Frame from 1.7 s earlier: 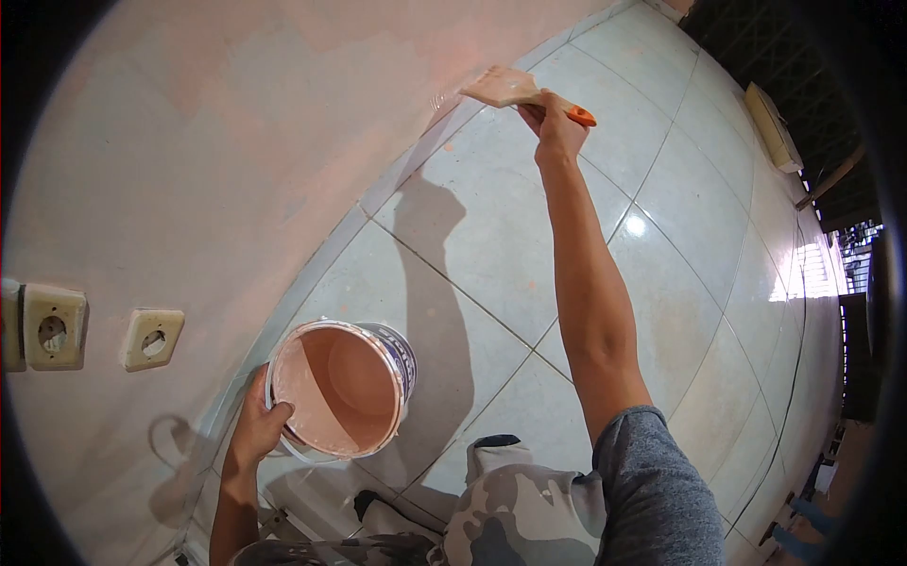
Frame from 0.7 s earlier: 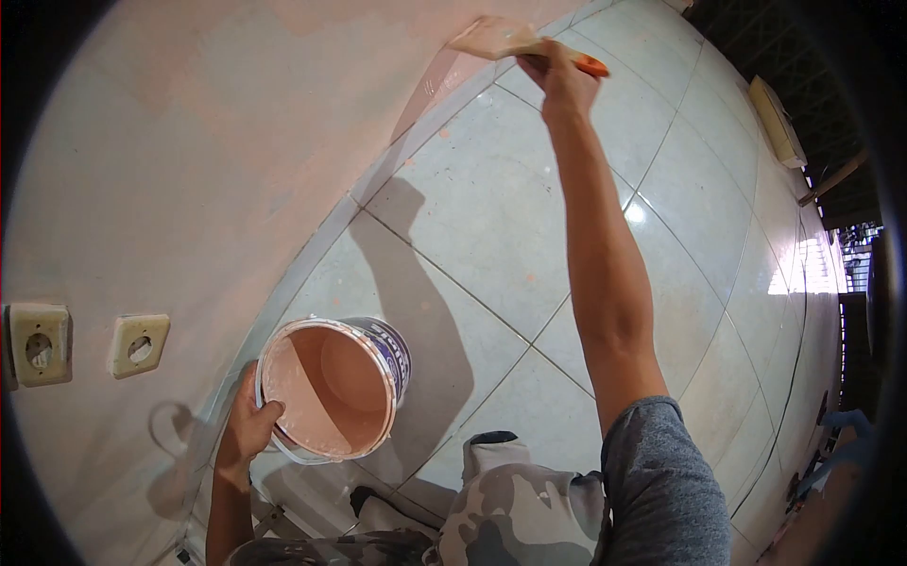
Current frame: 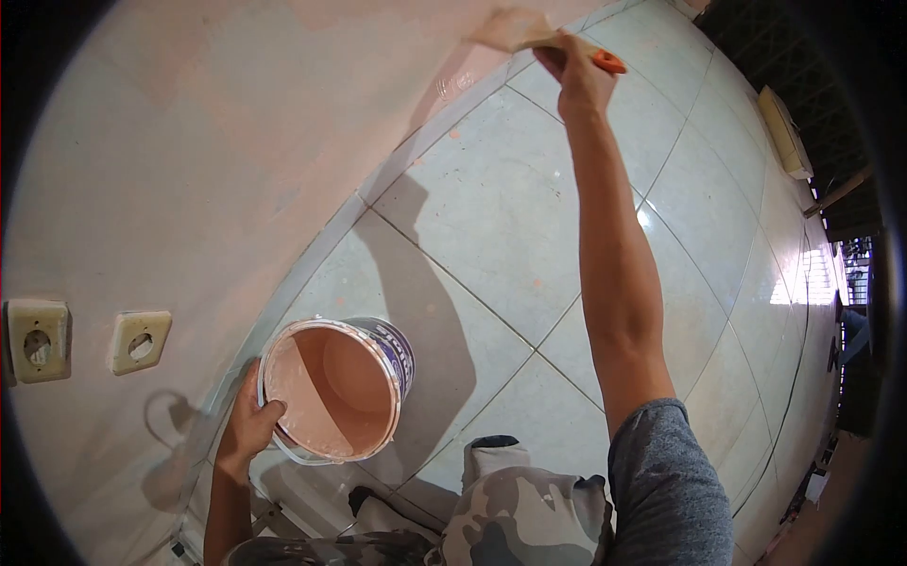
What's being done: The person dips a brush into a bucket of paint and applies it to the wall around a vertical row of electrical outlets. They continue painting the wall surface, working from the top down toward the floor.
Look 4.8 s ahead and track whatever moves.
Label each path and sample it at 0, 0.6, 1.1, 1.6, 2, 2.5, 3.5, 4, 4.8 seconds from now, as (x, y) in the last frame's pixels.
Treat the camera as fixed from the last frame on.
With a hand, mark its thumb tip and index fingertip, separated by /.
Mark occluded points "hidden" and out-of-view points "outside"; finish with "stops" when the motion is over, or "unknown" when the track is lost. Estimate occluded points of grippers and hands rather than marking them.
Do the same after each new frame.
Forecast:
paintbrush with orange-tipped handle: (533, 37) (512, 92) (485, 77) (524, 81) (510, 79) outside outside (549, 81) (528, 64)
right hand: (562, 35)/(564, 38) (534, 87)/(535, 91) (508, 70)/(511, 75) (554, 79)/(555, 83) (531, 71)/(543, 80) outside outside (568, 80)/(570, 86) (541, 65)/(542, 63)

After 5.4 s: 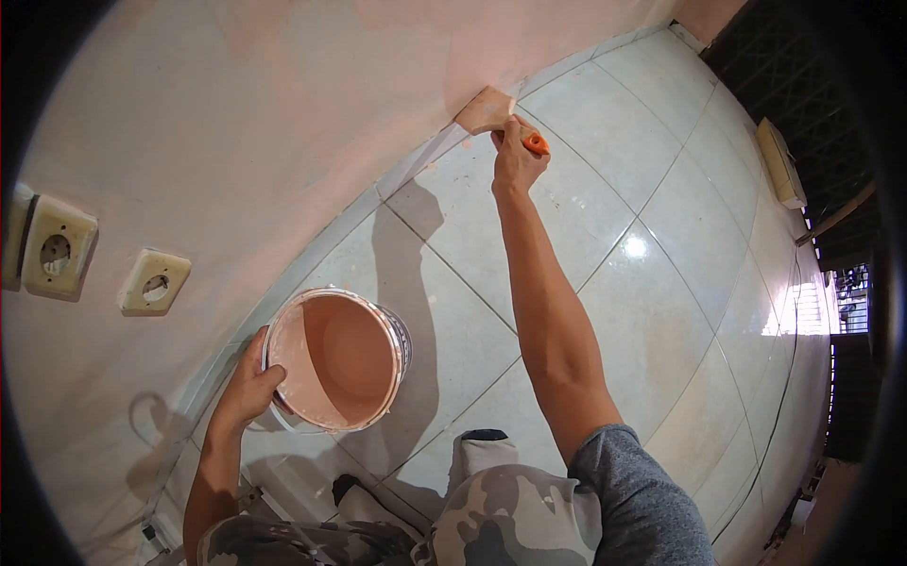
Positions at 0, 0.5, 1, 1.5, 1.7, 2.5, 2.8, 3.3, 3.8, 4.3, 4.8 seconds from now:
paintbrush with orange-tipped handle: (499, 117) (475, 113) (525, 90) (505, 82) outside (507, 129) (484, 133) (456, 147) outside (487, 150) (442, 158)
right hand: (512, 118)/(512, 117) (495, 107)/(496, 114) (553, 91)/(556, 98) (523, 73)/(532, 82) outside/(599, 1) (528, 128)/(530, 135) (502, 133)/(499, 133) (473, 149)/(472, 149) (558, 12)/(550, 15) (503, 149)/(501, 148) (452, 160)/(452, 158)

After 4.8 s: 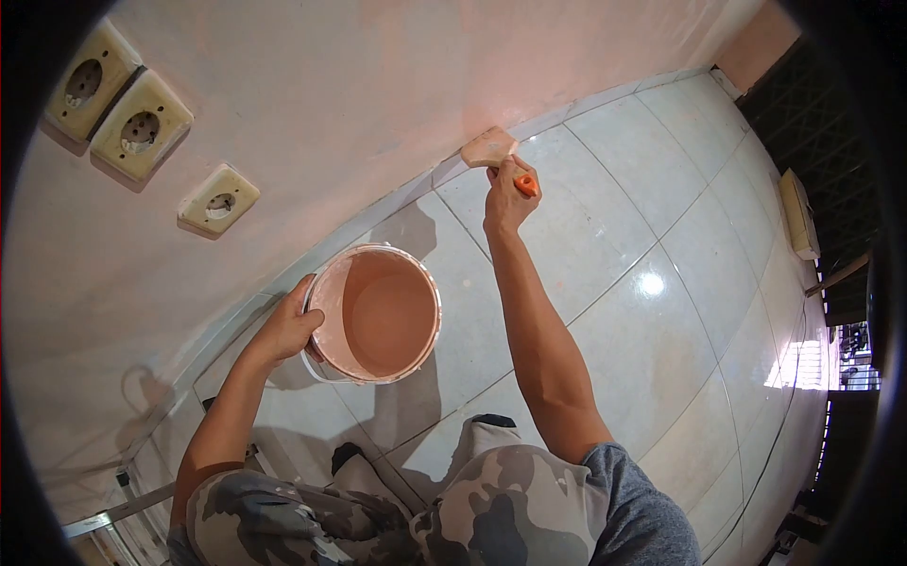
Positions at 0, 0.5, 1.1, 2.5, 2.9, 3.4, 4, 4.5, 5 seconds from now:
paintbrush with orange-tipped handle: (500, 154) (540, 31) (519, 62) (496, 112) (520, 149) (485, 162) (507, 160) (506, 172) (469, 191)
right hand: (509, 157)/(508, 156) (583, 41)/(573, 49) (550, 53)/(544, 60) (513, 108)/(511, 112) (545, 155)/(542, 155) (501, 164)/(497, 163) (525, 162)/(523, 162) (525, 179)/(524, 179) (488, 198)/(484, 196)

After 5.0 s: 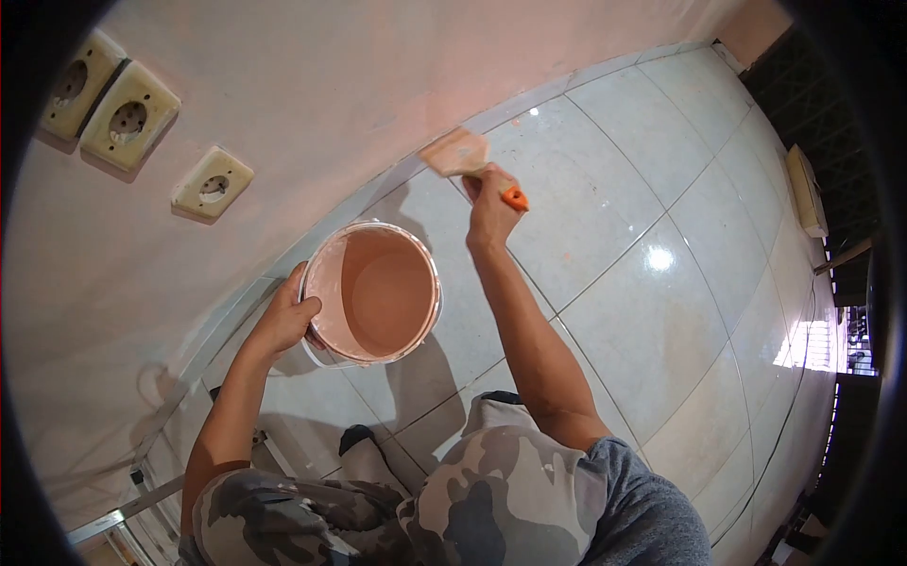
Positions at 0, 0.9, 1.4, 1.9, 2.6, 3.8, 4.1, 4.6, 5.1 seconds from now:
paintbrush with orange-tipped handle: (471, 161) (525, 120) (496, 106) (537, 107) outside (554, 43) outside (540, 141) (484, 155)
white bucket of pink paint: (371, 293) (369, 292) (370, 292) (371, 293) (372, 295) (352, 314) (343, 329) (341, 322) (334, 320)
left hand: (318, 305)/(322, 268) (317, 305)/(324, 268) (317, 303)/(320, 264) (319, 304)/(316, 265) (320, 308)/(322, 269) (303, 332)/(304, 294) (295, 348)/(295, 311) (287, 326)/(283, 294) (284, 321)/(281, 305)
right hand: (490, 168)/(486, 166) (550, 124)/(548, 124) (515, 100)/(512, 103) (565, 111)/(560, 113) outside (591, 43)/(581, 47) unknown

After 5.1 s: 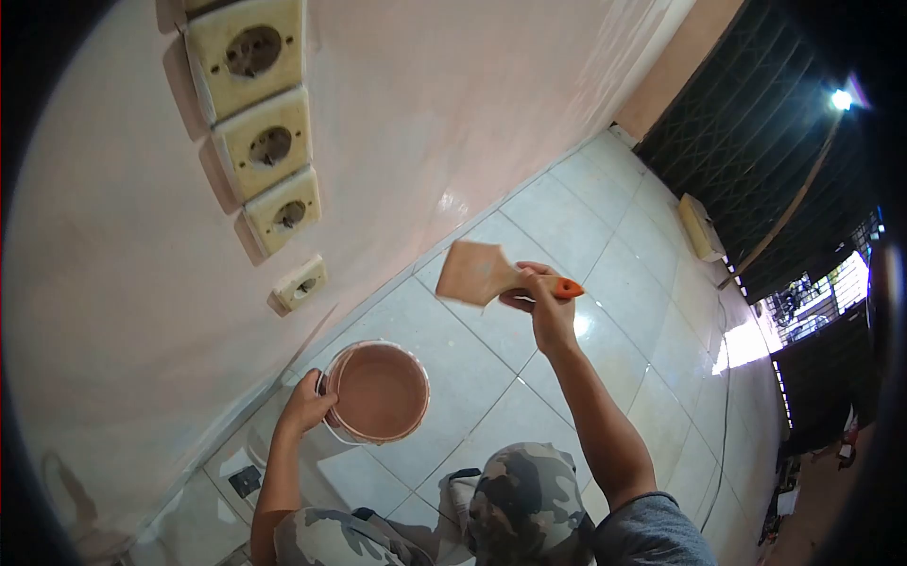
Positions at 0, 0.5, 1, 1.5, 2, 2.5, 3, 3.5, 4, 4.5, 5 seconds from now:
paintbrush with orange-tipped handle: (499, 279) (441, 363) (410, 381) (376, 387) (420, 386) (446, 342) (432, 249) (454, 272) (500, 125) (437, 269) (487, 132)
white bucket of pink paint: (376, 392) (396, 383) (396, 391) (395, 390) (380, 392) (375, 389) (367, 399) stops
left hand: (335, 396)/(325, 386) (355, 383)/(342, 367) (360, 395)/(345, 367) (358, 397)/(337, 364) (342, 399)/(328, 371) (331, 398)/(322, 368) (329, 408)/(320, 380) (327, 406)/(329, 382) stops
right hand: (528, 271)/(518, 267) (448, 367)/(445, 357) (407, 373)/(416, 378) (369, 388)/(375, 388) (436, 381)/(431, 375) (476, 353)/(462, 343) (451, 243)/(443, 240) (478, 272)/(470, 268) (541, 133)/(527, 120) (456, 270)/(449, 267) (526, 154)/(512, 139)

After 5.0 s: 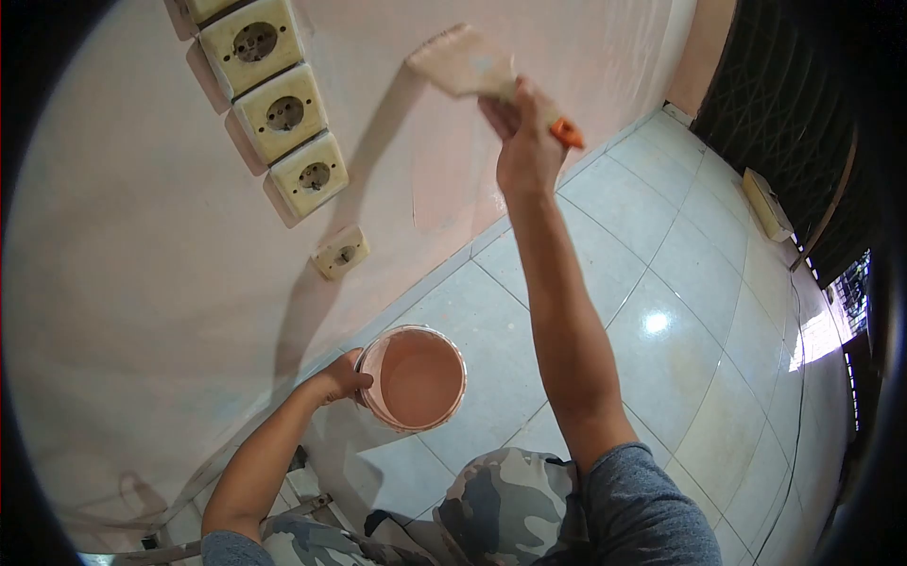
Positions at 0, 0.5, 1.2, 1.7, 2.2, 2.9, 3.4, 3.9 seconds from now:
paintbrush with orange-tipped handle: (489, 78) (480, 246) (499, 234) (520, 113) (499, 185) (505, 272) (470, 256) (497, 254)
white bucket of pink paint: (411, 378) (411, 378) (409, 377) (409, 378) (408, 377) (385, 397) stops
left hand: (368, 384)/(375, 361) (369, 383)/(379, 363) (367, 383)/(377, 361) (367, 381)/(377, 360) (364, 382)/(373, 361) (343, 408)/(345, 383) stops
right hand: (529, 89)/(518, 83) (498, 238)/(493, 240) (514, 228)/(509, 227) (549, 123)/(543, 116) (514, 179)/(512, 179) (520, 275)/(517, 272) (482, 251)/(478, 250) (510, 252)/(508, 249)

